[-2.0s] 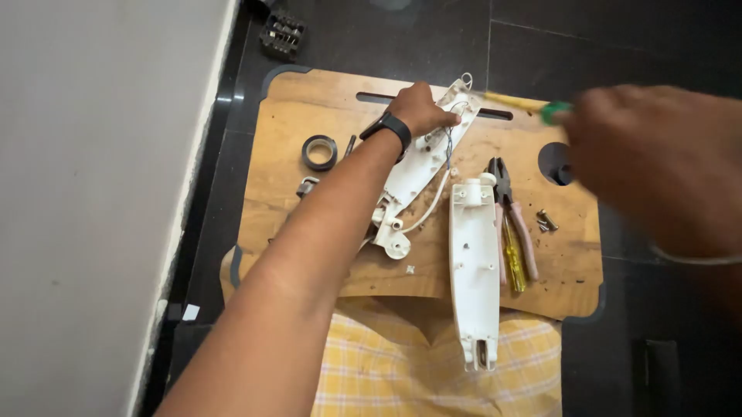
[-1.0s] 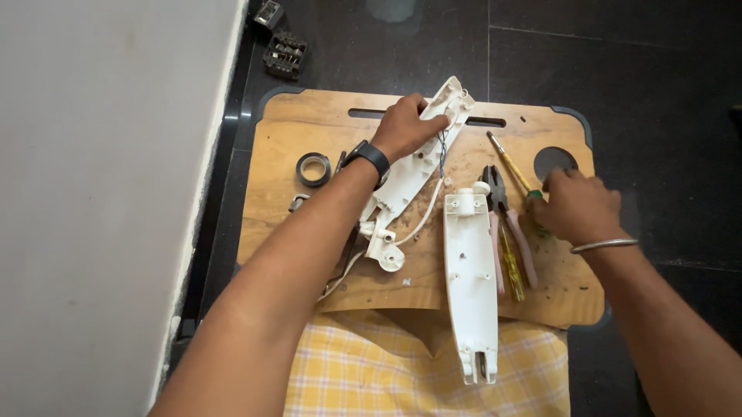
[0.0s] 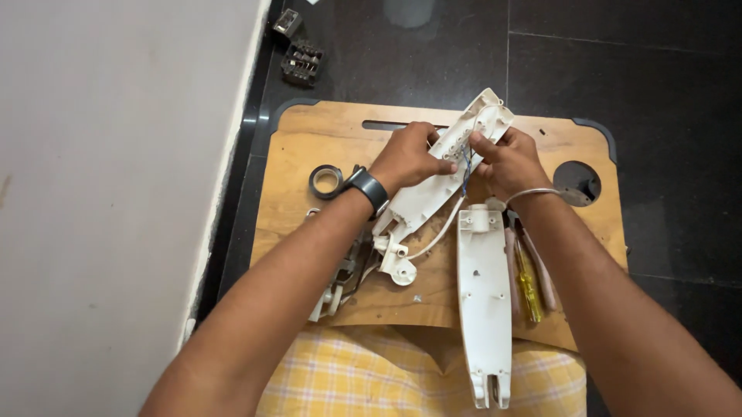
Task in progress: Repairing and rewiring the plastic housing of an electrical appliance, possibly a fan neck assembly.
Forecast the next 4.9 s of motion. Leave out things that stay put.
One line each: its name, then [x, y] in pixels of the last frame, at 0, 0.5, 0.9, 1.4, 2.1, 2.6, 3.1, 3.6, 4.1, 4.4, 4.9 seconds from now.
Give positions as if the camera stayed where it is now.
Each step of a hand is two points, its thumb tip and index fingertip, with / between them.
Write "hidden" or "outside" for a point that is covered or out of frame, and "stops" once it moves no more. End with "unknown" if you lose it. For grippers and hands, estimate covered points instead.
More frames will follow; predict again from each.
left hand: [454, 170]/[435, 147] [453, 169]/[439, 152] [447, 169]/[452, 138] [440, 148]/[427, 149] [434, 163]/[430, 138] [434, 163]/[429, 142] [430, 159]/[425, 138] [425, 152]/[424, 133] [434, 154]/[426, 138] stops
right hand: [474, 133]/[472, 133] [471, 136]/[472, 131] [497, 116]/[484, 118] [488, 138]/[477, 121] [476, 144]/[489, 119] [481, 144]/[491, 122] [478, 131]/[466, 135] [478, 132]/[467, 125] [485, 134]/[474, 122] [472, 133]/[470, 127] [471, 131]/[469, 125]

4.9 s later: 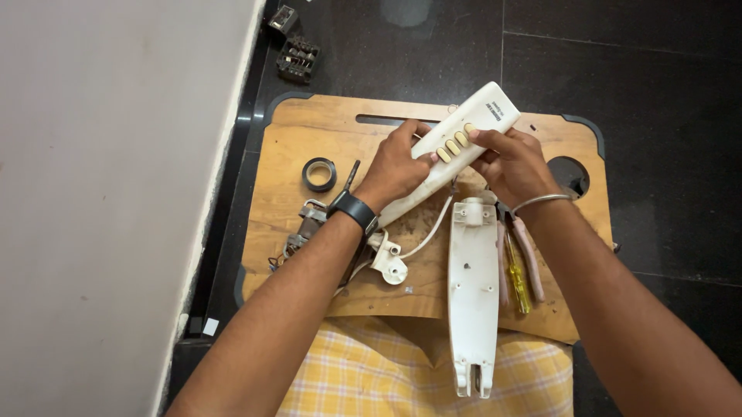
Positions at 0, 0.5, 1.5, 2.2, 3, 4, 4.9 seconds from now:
right hand: [476, 132]/[473, 126] [466, 140]/[471, 123] [454, 148]/[469, 122] [446, 156]/[474, 124] [454, 151]/[471, 118] [444, 160]/[476, 123] [453, 151]/[472, 119]

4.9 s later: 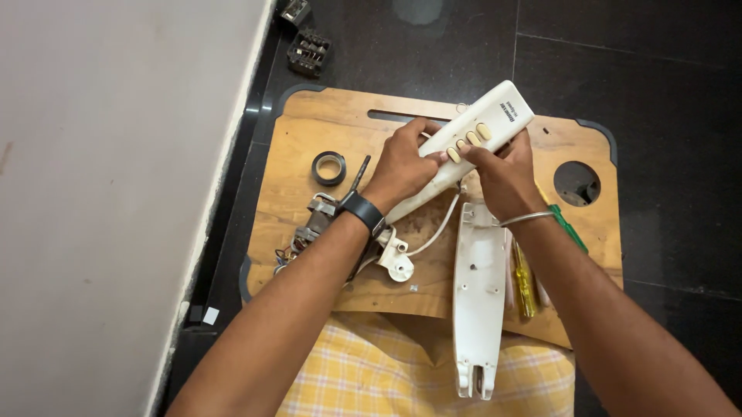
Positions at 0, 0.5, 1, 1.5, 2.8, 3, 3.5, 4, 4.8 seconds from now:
white housing half with push buttons: [450, 159] [450, 159] [447, 158] [449, 160] [448, 160] [446, 160] [446, 161] [448, 159] [434, 160]
left hand: [445, 155]/[439, 133] [444, 154]/[439, 133] [440, 153]/[435, 131] [445, 156]/[439, 135] [443, 155]/[438, 135] [442, 156]/[437, 135] [446, 152]/[437, 136] [441, 155]/[438, 134] [445, 174]/[426, 134]
right hand: [466, 149]/[486, 117] [482, 140]/[488, 120] [483, 139]/[482, 114] [487, 129]/[489, 117] [474, 141]/[483, 120] [466, 143]/[480, 122] [451, 151]/[486, 122] [496, 123]/[487, 115] [517, 172]/[523, 166]

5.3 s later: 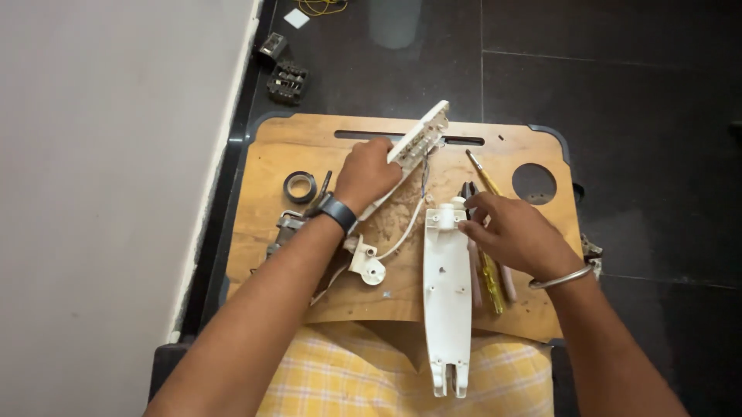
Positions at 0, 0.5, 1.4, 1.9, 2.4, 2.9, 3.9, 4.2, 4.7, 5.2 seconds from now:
white housing half with push buttons: [401, 160] [399, 179] [410, 163] [394, 151] [360, 183] [383, 215] [381, 203] [385, 204] [403, 221] [408, 222]
white cable with thin wires: [415, 215] [415, 215] [415, 215] [415, 215] [415, 215] [415, 215] [428, 213] [430, 221] [435, 222] [446, 214]
left hand: [393, 162]/[392, 153] [387, 175]/[394, 168] [398, 180]/[403, 153] [378, 153]/[379, 146] [358, 167]/[356, 161] [378, 222]/[373, 184] [373, 217]/[377, 184] [377, 214]/[379, 184] [418, 160]/[428, 154] [412, 168]/[420, 168]
right hand: [462, 225]/[471, 213] [462, 220]/[469, 207] [439, 203]/[435, 144] [470, 186]/[468, 153] [468, 184]/[473, 180] [451, 194]/[454, 186] [449, 176]/[444, 181] [457, 170]/[453, 165] [462, 173]/[453, 161] [463, 182]/[461, 168]

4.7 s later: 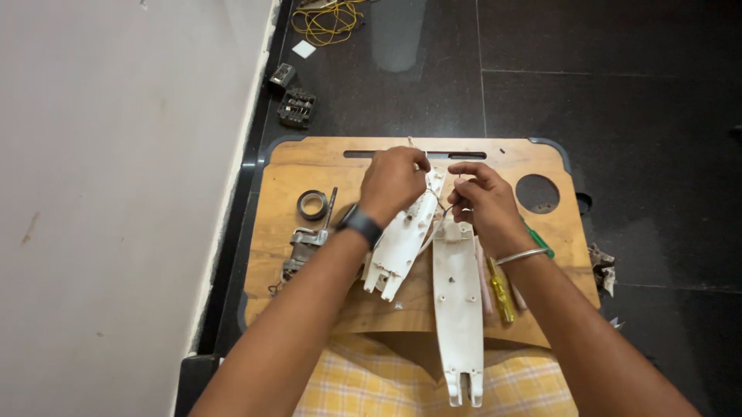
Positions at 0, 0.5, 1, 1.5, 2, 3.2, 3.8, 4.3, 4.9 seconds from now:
left hand: [417, 173]/[427, 167] [413, 181]/[421, 181] [431, 169]/[431, 166] [437, 186]/[439, 182] [450, 187]/[443, 179] [444, 186]/[441, 186] [441, 187]/[442, 183] [440, 189]/[441, 183] [432, 189]/[441, 187]
right hand: [460, 183]/[451, 172] [462, 192]/[459, 179] [467, 187]/[461, 180] [455, 191]/[464, 177] [453, 182]/[474, 173] [455, 183]/[449, 169] [455, 194]/[452, 197] [447, 187]/[446, 179] [457, 184]/[455, 198]

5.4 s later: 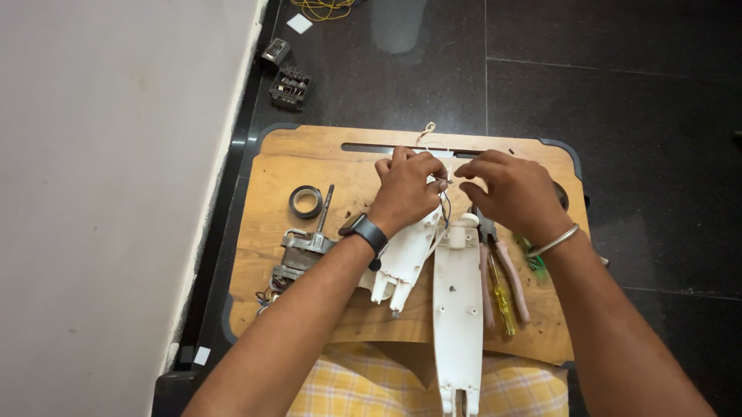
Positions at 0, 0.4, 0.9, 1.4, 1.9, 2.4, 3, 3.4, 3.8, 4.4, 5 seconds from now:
white housing half with push buttons: [413, 239] [413, 239] [413, 239] [413, 239] [420, 228] [412, 227] [405, 221] [397, 199] [397, 197] [407, 194] [412, 193]
white cable with thin wires: [441, 236] [440, 235] [443, 231] [445, 231] [445, 232] [438, 230] [436, 232] [428, 232] [425, 230] [426, 219] [425, 219]
left hand: [442, 185]/[444, 182] [441, 185]/[440, 180] [437, 187]/[441, 188] [439, 183]/[439, 181] [414, 212]/[403, 179] [410, 240]/[383, 198] [384, 214]/[385, 199] [378, 197]/[382, 185] [377, 183]/[379, 170] [387, 185]/[385, 175] [394, 185]/[393, 172]
right hand: [464, 189]/[462, 176] [450, 182]/[453, 182] [455, 188]/[457, 186] [456, 185]/[455, 183] [472, 174]/[471, 166] [444, 195]/[446, 178] [441, 212]/[447, 178] [438, 197]/[434, 181] [435, 201]/[441, 177] [434, 196]/[437, 170] [434, 197]/[439, 170]

